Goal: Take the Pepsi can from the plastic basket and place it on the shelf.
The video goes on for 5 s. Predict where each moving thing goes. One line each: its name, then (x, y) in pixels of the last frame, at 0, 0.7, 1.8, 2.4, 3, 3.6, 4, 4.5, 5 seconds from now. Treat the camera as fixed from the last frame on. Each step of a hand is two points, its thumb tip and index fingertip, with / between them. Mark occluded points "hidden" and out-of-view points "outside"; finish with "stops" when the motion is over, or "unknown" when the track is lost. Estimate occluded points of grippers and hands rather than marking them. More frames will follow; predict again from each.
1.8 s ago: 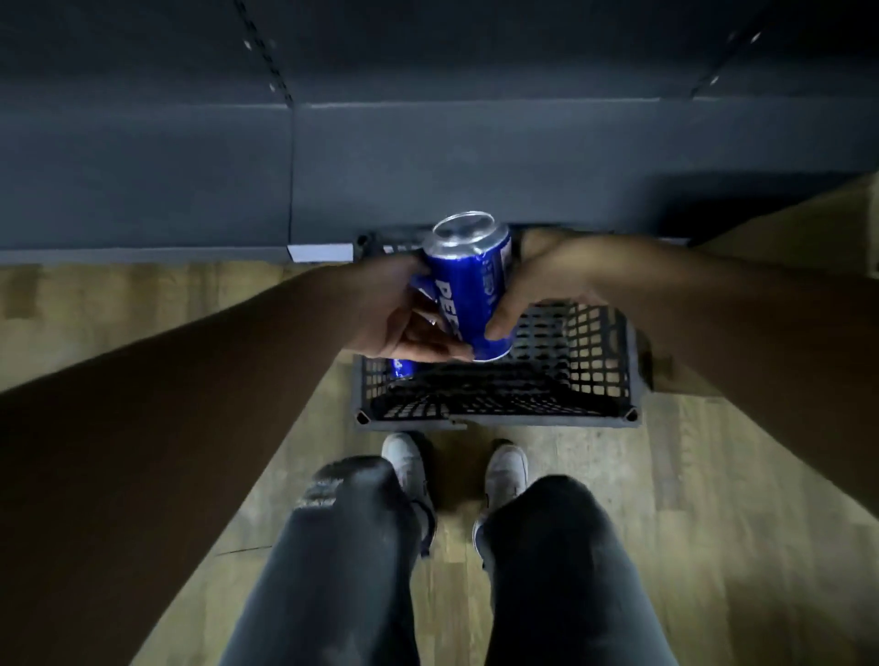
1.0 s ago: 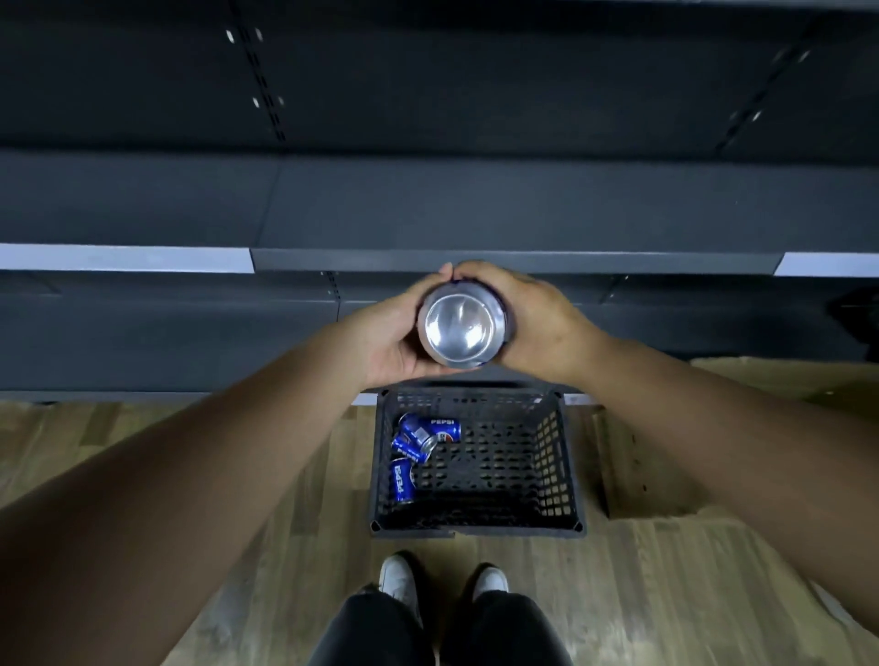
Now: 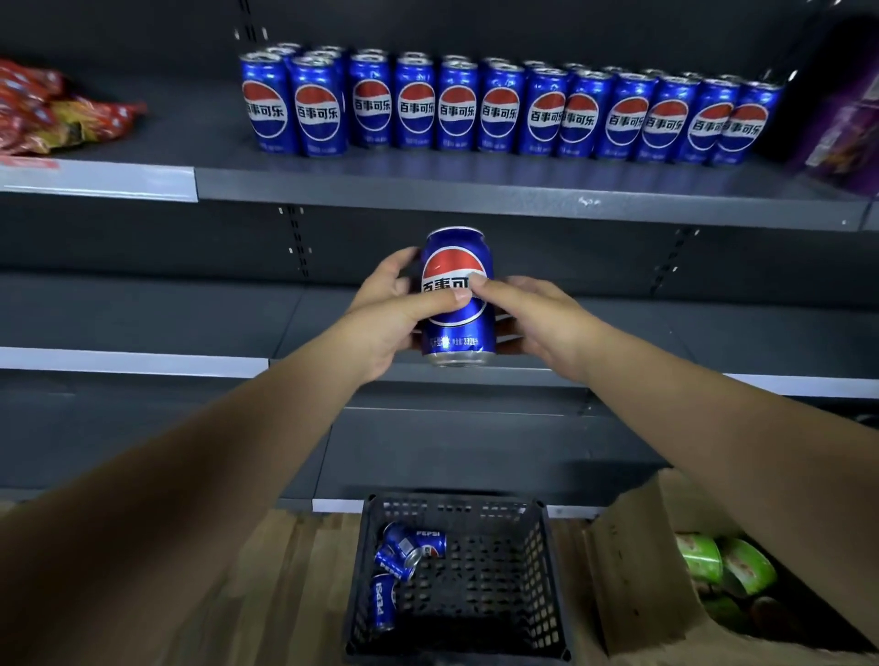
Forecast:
blue Pepsi can: (457, 295) (488, 287) (418, 160) (374, 117) (383, 120) (382, 119) (379, 118) (378, 116) (371, 121)
left hand: (465, 298)/(428, 255) (513, 295)/(440, 221) (369, 182)/(374, 182) (330, 136)/(334, 148) (334, 143)/(334, 157) (321, 118)/(321, 146) (318, 114)/(323, 147) (320, 134)/(318, 147) (319, 139)/(329, 137)
right hand: (461, 280)/(461, 293) (479, 333)/(476, 291) (398, 192)/(420, 149) (345, 145)/(377, 110) (359, 144)/(395, 124) (363, 140)/(387, 133) (360, 136)/(390, 127) (357, 136)/(388, 132) (374, 171)/(393, 151)

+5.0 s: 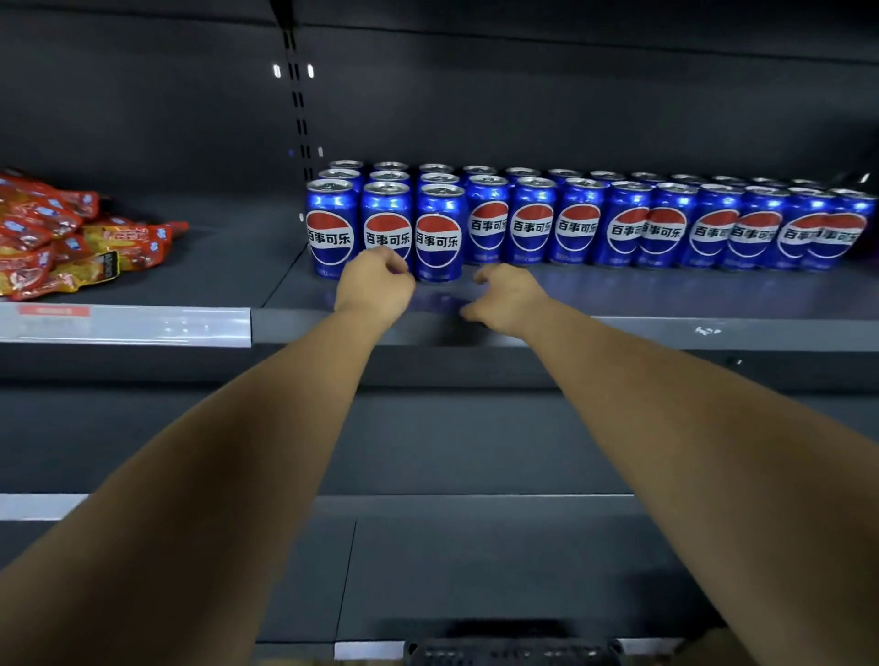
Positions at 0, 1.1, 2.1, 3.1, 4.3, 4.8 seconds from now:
left hand: (397, 273)/(405, 268) (438, 485)/(447, 479) outside outside outside outside
right hand: (461, 307)/(476, 279) (524, 501)/(498, 462) outside outside outside outside

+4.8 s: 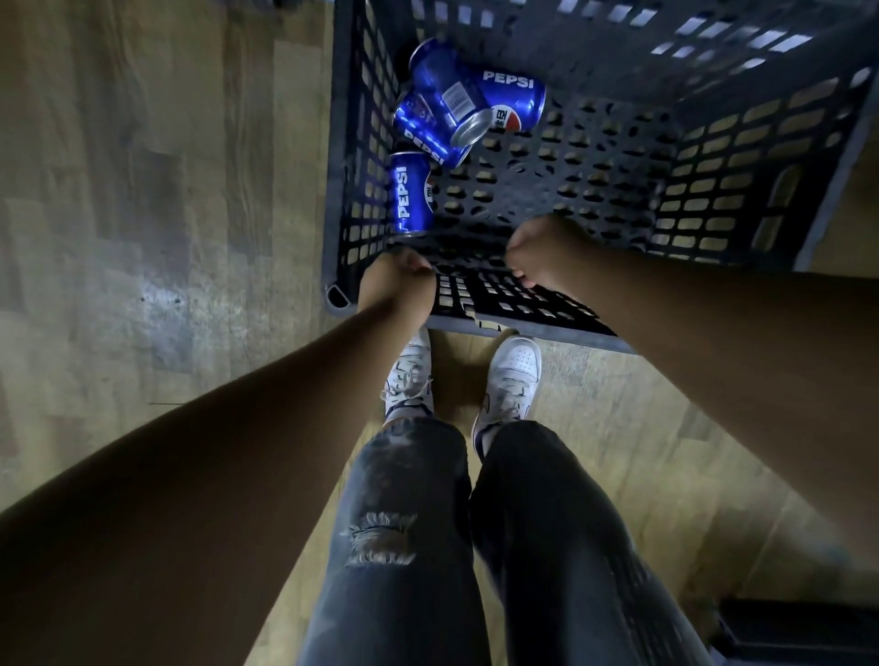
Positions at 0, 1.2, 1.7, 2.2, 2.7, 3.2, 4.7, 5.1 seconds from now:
blue Pepsi can: (411, 194) (411, 194) (426, 203) (442, 212) (449, 173) hidden hidden hidden

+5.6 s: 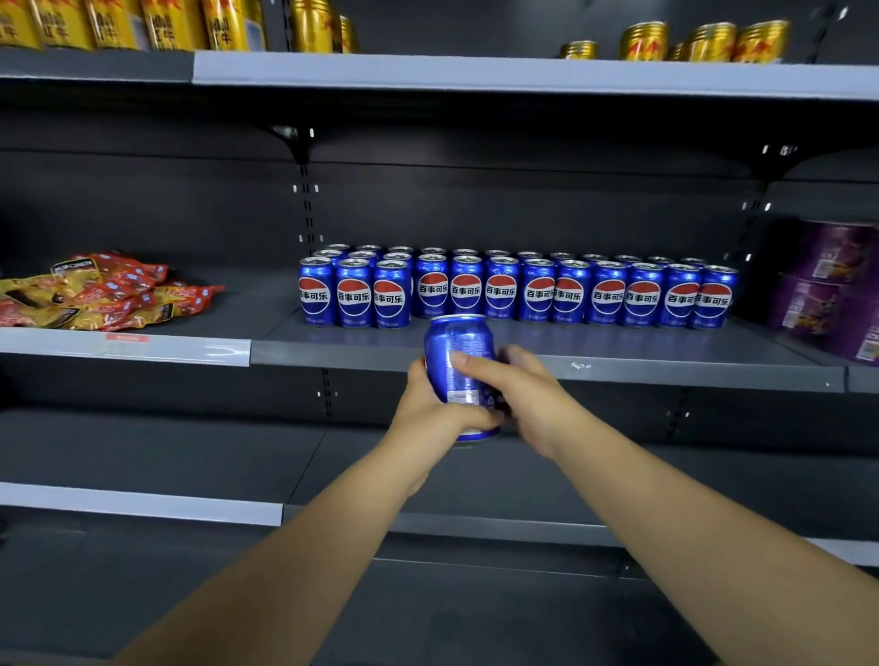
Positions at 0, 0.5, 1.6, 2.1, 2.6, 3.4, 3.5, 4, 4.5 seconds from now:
blue Pepsi can: (461, 376) (471, 370) (486, 374) (523, 388) (511, 363) (437, 304) (436, 307) (437, 299) (439, 299)
left hand: (499, 423)/(463, 364) (526, 426)/(464, 369) (542, 423)/(477, 377) (571, 444)/(545, 396) (538, 419)/(540, 389) (366, 325)/(389, 319) (362, 330)/(385, 326) (367, 322)/(381, 326) (370, 324)/(383, 325)
right hand: (449, 357)/(458, 357) (449, 323)/(456, 327) (451, 348)/(476, 336) (492, 347)/(498, 333) (489, 414)/(490, 384) (415, 325)/(440, 305) (415, 328)/(439, 309) (418, 322)/(441, 307) (427, 323)/(457, 309)

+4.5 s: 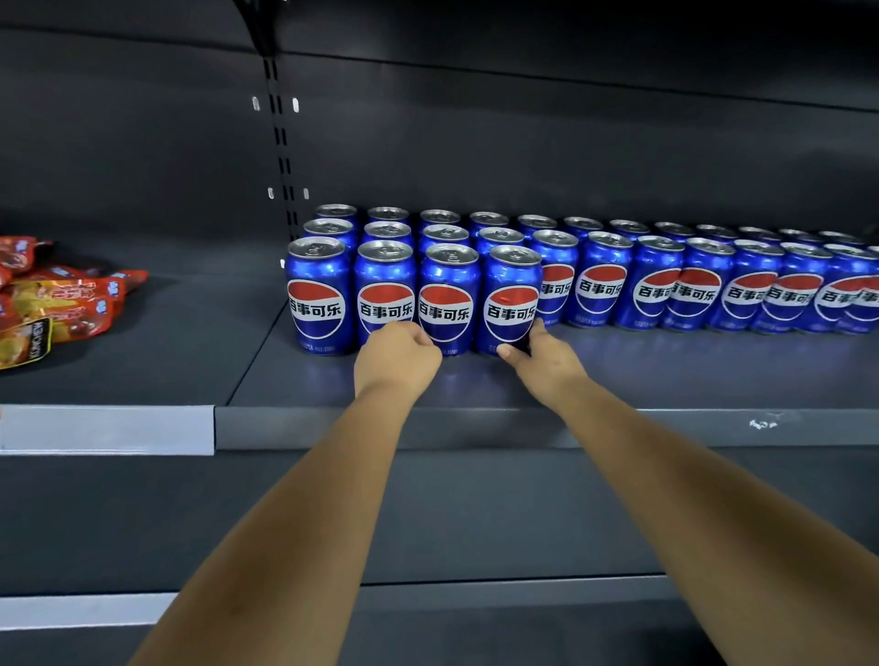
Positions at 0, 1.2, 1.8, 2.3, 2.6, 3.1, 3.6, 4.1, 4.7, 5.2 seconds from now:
left hand: (415, 354)/(433, 351) (560, 450)/(549, 432) outside outside outside outside outside outside outside outside
right hand: (498, 343)/(533, 313) (604, 440)/(609, 402) outside/(684, 626) outside outside outside outside outside outside outside

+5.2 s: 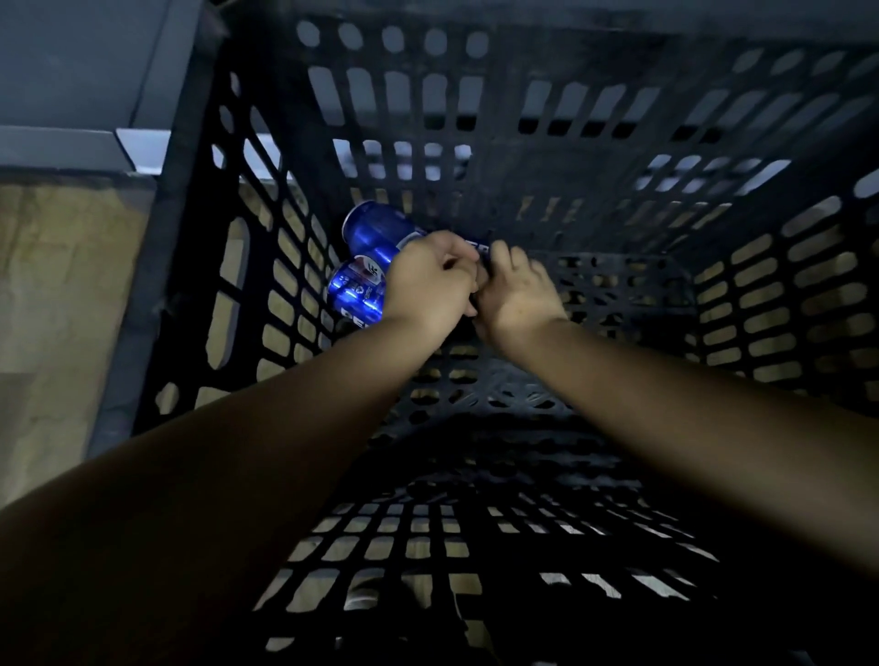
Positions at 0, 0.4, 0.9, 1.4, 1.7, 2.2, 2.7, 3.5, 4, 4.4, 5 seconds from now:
blue Pepsi can: (479, 254) (474, 273) (512, 288) (610, 233) hidden hidden hidden hidden hidden hidden hidden
blue Pepsi can: (389, 240) (392, 246) (428, 279) (424, 183) (424, 183) (424, 183) (424, 183) (424, 183) (424, 183) (424, 183) hidden
left hand: (456, 262)/(479, 263) (445, 252)/(466, 251) (434, 284)/(446, 282) (489, 304)/(505, 307) unknown
right hand: (480, 307)/(475, 254) (460, 319)/(505, 252) (490, 318)/(543, 295) (521, 299)/(612, 290) unknown

